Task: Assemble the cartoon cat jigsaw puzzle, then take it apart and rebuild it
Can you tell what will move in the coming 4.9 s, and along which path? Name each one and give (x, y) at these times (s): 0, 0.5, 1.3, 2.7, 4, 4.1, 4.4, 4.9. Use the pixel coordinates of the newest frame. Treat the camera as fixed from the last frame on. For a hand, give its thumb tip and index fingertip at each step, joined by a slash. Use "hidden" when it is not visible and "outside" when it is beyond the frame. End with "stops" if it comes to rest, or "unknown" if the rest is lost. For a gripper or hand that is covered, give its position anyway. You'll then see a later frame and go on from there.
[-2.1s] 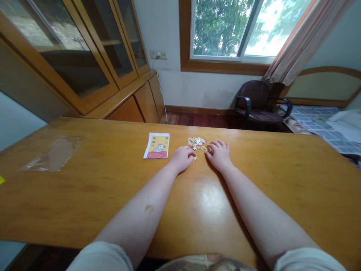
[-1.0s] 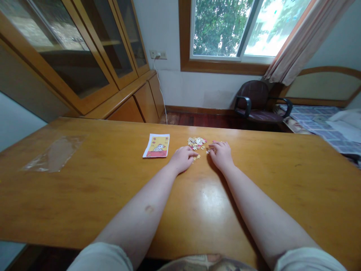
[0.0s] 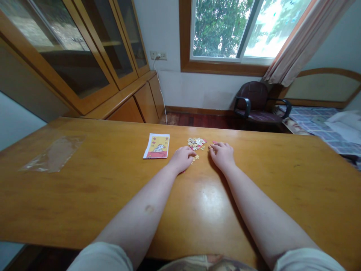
left hand: (191, 156)/(196, 156) (190, 156)/(197, 151) (201, 165)/(205, 164) (191, 155)/(195, 152) (191, 154)/(192, 149) (191, 155)/(192, 152) (194, 156)/(194, 156) (193, 155)/(194, 156)
right hand: (211, 149)/(210, 148) (205, 153)/(203, 149) (215, 147)/(219, 140) (200, 157)/(200, 152) (202, 154)/(201, 153) (202, 153)/(201, 153) (202, 154)/(202, 149) (200, 156)/(200, 152)

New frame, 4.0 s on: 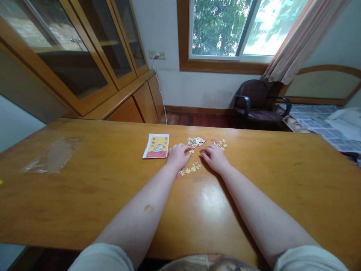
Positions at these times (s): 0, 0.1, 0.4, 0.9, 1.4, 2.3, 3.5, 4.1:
yellow jigsaw piece: (191, 151) (192, 151) (193, 155) (194, 156) (194, 161) (194, 161) hidden hidden
left hand: (191, 154)/(191, 149) (191, 154)/(192, 152) (194, 155)/(194, 155) (192, 154)/(193, 156) (193, 154)/(195, 154) (189, 153)/(192, 150) (190, 154)/(196, 156) (190, 155)/(196, 159)
right hand: (201, 153)/(200, 152) (201, 153)/(200, 152) (202, 153)/(202, 148) (200, 155)/(199, 151) (203, 153)/(202, 150) (204, 152)/(204, 149) (199, 157)/(199, 161) (201, 154)/(204, 152)

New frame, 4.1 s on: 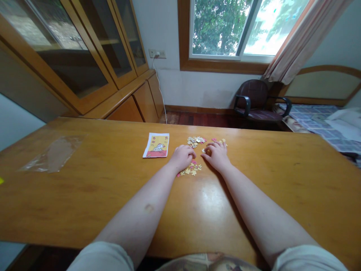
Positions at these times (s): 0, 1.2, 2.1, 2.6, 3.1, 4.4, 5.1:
left hand: (191, 155)/(196, 159) (186, 152)/(192, 150) (188, 153)/(193, 149) (188, 154)/(194, 151) (187, 153)/(193, 150) (186, 152)/(192, 148) (190, 155)/(191, 144)
right hand: (202, 154)/(205, 151) (196, 158)/(199, 161) (199, 154)/(199, 150) (198, 157)/(197, 152) (196, 158)/(196, 147) (199, 156)/(199, 149) (205, 150)/(205, 154)

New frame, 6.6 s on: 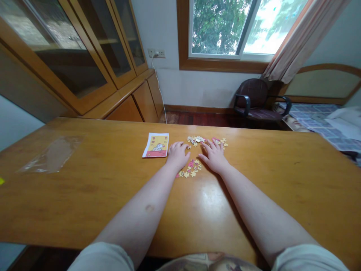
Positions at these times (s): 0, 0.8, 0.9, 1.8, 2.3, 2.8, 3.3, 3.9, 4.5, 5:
left hand: (189, 152)/(188, 146) (188, 153)/(192, 156) (187, 152)/(193, 154) (192, 154)/(191, 144) (192, 154)/(191, 143) (193, 154)/(196, 151) (192, 156)/(199, 157) (187, 153)/(194, 149) (188, 154)/(193, 158) (189, 154)/(195, 152)
right hand: (199, 154)/(202, 143) (196, 158)/(198, 145) (196, 158)/(197, 144) (199, 152)/(200, 150) (197, 156)/(198, 147) (199, 152)/(200, 153) (201, 150)/(202, 143) (201, 153)/(198, 150) (210, 142)/(209, 141) (203, 142)/(200, 138)

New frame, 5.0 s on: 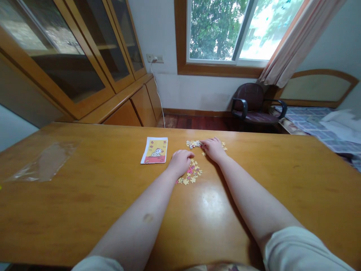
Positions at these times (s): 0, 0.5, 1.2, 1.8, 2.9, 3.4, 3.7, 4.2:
pink jigsaw piece: hidden hidden hidden hidden (210, 145) (198, 158) (196, 160) (196, 160)
right hand: (202, 146)/(199, 143) (214, 142)/(209, 142) (213, 148)/(211, 148) (208, 149)/(207, 142) (215, 145)/(210, 145) (205, 156)/(199, 160) (202, 150)/(199, 142) (205, 145)/(205, 148)

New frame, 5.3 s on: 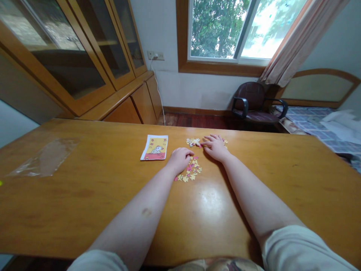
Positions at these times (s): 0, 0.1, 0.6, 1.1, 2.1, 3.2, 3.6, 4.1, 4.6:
right hand: (206, 147)/(201, 145) (207, 147)/(203, 146) (210, 143)/(206, 143) (197, 149)/(197, 145) (202, 145)/(202, 145) (198, 149)/(198, 150) (199, 150)/(202, 151) (197, 151)/(196, 138) (203, 144)/(200, 142)

